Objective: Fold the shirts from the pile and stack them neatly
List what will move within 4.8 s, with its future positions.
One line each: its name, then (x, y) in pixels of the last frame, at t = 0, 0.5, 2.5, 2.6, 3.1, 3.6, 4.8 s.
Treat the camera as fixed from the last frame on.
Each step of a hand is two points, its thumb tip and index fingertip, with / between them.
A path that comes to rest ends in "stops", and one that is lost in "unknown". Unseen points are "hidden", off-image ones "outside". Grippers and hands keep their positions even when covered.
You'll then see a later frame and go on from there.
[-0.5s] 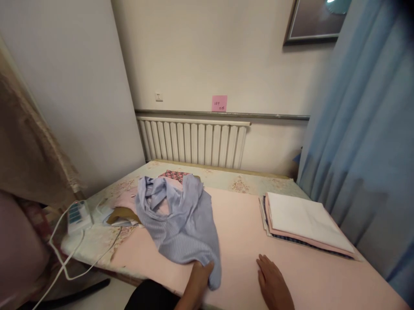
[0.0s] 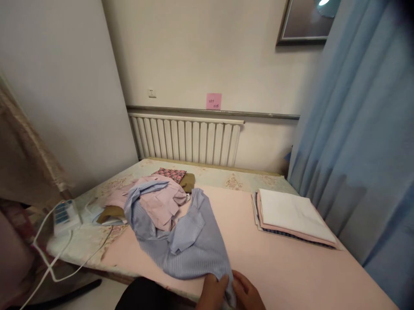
light blue striped shirt: (186, 241) (196, 257) (215, 250) (216, 252) (213, 256) (215, 260) (215, 210)
pale pink shirt: (155, 202) (155, 202) (144, 182) (146, 184) (151, 185) stops
left hand: (228, 276)/(226, 277) (232, 299)/(232, 301) (164, 177)/(160, 174) (167, 183)/(163, 180) (197, 233)/(197, 224) (211, 298)/(215, 270) (189, 193)/(194, 192)

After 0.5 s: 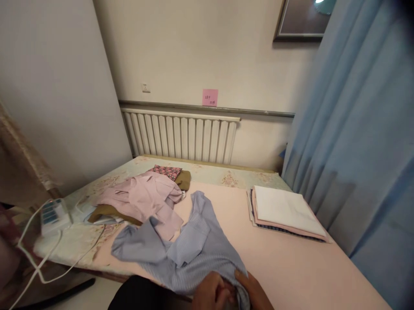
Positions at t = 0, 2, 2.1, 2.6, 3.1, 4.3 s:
light blue striped shirt: (191, 254) (210, 247) (211, 249) (208, 253) (210, 256) (210, 207)
pale pink shirt: (146, 199) (138, 180) (139, 182) (144, 183) stops
left hand: (226, 294)/(226, 295) (159, 175)/(155, 171) (161, 180)/(158, 177) (192, 230)/(192, 222) (206, 294)/(210, 266) (183, 191)/(189, 190)
right hand: (236, 269)/(228, 268) (260, 256)/(255, 255) (261, 256)/(256, 256) (261, 256)/(258, 260) (267, 263)/(265, 271) unknown

